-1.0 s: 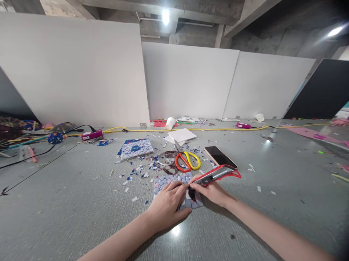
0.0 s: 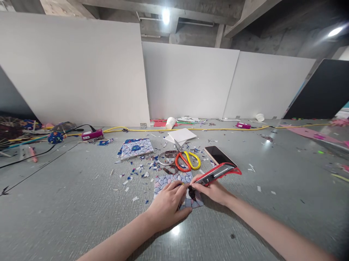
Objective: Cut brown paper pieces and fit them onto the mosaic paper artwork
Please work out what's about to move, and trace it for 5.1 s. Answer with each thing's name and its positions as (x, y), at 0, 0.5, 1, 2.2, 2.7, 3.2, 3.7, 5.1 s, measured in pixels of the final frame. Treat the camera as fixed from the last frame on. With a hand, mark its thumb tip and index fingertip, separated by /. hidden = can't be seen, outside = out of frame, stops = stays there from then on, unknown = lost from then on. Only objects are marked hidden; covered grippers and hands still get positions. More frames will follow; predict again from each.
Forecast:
red utility knife: (216, 173) (216, 172) (216, 177) (211, 178) (222, 176) (221, 180) (219, 184) (220, 183)
right hand: (193, 185)/(191, 187) (193, 184)/(192, 188) (193, 187)/(192, 191) (190, 183)/(188, 184) (199, 172)/(198, 173) (198, 179)/(197, 181) (197, 184)/(193, 182) (199, 183)/(196, 183)

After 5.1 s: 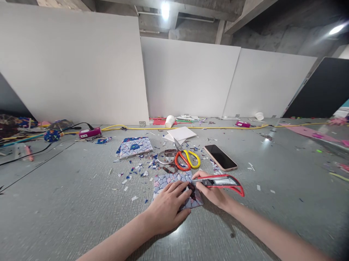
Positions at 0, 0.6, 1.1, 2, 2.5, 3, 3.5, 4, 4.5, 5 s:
red utility knife: (219, 182) (220, 179) (218, 180) (216, 178) (216, 178) (214, 181) (223, 185) (211, 202) (192, 191) (156, 177)
mosaic artwork with brown paper patch: (177, 191) (177, 191) (177, 191) (177, 191) (177, 191) (177, 191) (176, 194) (174, 198) (173, 201) (173, 201)
left hand: (191, 212)/(195, 192) (190, 211)/(195, 193) (191, 212)/(195, 193) (191, 211)/(195, 193) (190, 211)/(195, 193) (190, 212)/(196, 193) (182, 199)/(184, 180) (168, 209)/(166, 176) (186, 184)/(187, 185) (160, 159)/(165, 175)
right hand: (198, 182)/(195, 182) (199, 182)/(198, 183) (198, 182)/(199, 184) (197, 183)/(198, 186) (198, 183)/(199, 186) (195, 185)/(196, 189) (202, 172)/(202, 170) (201, 176)/(195, 177) (196, 178)/(195, 164) (195, 181)/(192, 169)

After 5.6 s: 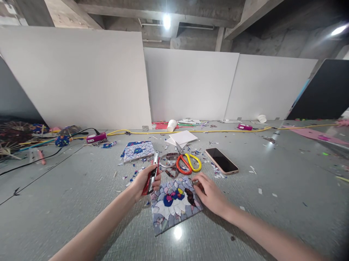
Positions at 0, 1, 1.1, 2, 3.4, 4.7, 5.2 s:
red utility knife: (152, 176) (146, 175) (145, 180) (136, 188) (136, 188) (136, 188) hidden
mosaic artwork with brown paper patch: (175, 202) (174, 193) (184, 195) (185, 197) (178, 194) (167, 180) (161, 178)
scissors with red and yellow handles: (185, 158) (185, 158) (185, 158) (185, 158) (202, 151) (205, 164) (203, 166)
left hand: (158, 166)/(158, 173) (154, 169)/(152, 171) (153, 174)/(151, 172) (183, 188)/(183, 179) (177, 184)/(177, 178) (162, 169)/(161, 166) (160, 164)/(160, 162)
right hand: (196, 185)/(192, 184) (197, 183)/(195, 169) (200, 176)/(199, 165) (200, 172)/(200, 166) (197, 153)/(197, 155) (205, 171)/(212, 161) (202, 170)/(209, 162)

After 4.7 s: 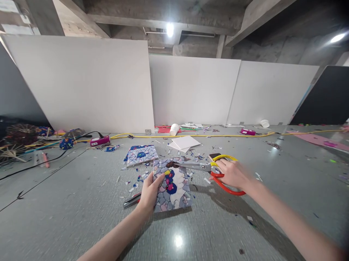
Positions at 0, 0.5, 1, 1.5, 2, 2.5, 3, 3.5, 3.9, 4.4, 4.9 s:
mosaic artwork with brown paper patch: (172, 186) (166, 184) (161, 183) (162, 184) stops
left hand: (167, 174)/(166, 171) (164, 170)/(164, 167) (161, 166)/(160, 165) (162, 166)/(161, 164) (162, 167)/(162, 164) (163, 170)/(164, 167) stops
right hand: (209, 177)/(216, 166) (207, 176)/(214, 167) (203, 176)/(211, 169) (204, 177)/(213, 170) (203, 178)/(212, 171) (202, 179)/(213, 173) (203, 181)/(214, 173) (202, 179)/(214, 173) (203, 180)/(214, 173) (203, 180)/(213, 172) (207, 171)/(217, 171)

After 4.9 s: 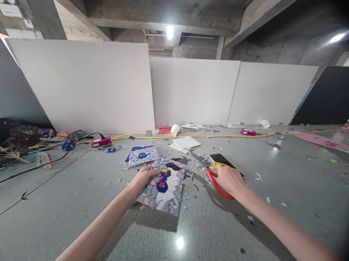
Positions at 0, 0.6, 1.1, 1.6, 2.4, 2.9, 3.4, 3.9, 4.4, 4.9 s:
right hand: (208, 171)/(217, 172) (213, 169)/(209, 166) (209, 166)/(215, 172) (205, 172)/(211, 171) (202, 176)/(213, 172) (203, 175)/(214, 171) (204, 178)/(216, 170) stops

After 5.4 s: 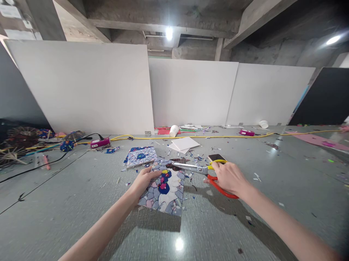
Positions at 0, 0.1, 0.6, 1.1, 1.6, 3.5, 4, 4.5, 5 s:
red utility knife: hidden hidden hidden hidden hidden (144, 197) (179, 155) (201, 187) (203, 190)
mosaic artwork with brown paper patch: (164, 188) (164, 188) (164, 190) (164, 191) (164, 190) (184, 231) (175, 213) stops
scissors with red and yellow handles: (208, 172) (208, 172) (208, 172) (208, 173) (207, 173) (210, 181) stops
left hand: (165, 171)/(165, 171) (165, 171)/(165, 171) (165, 172)/(166, 173) (166, 174)/(167, 173) (166, 173)/(167, 172) (186, 212)/(184, 200) (181, 198)/(185, 184) (185, 205)/(188, 193) (186, 205)/(189, 197)
right hand: (204, 178)/(215, 169) (204, 179)/(215, 169) (204, 178)/(216, 171) (204, 178)/(216, 172) (204, 178)/(214, 169) (158, 193)/(150, 186) (179, 166)/(177, 163) (202, 188)/(200, 189) (201, 185)/(204, 191)

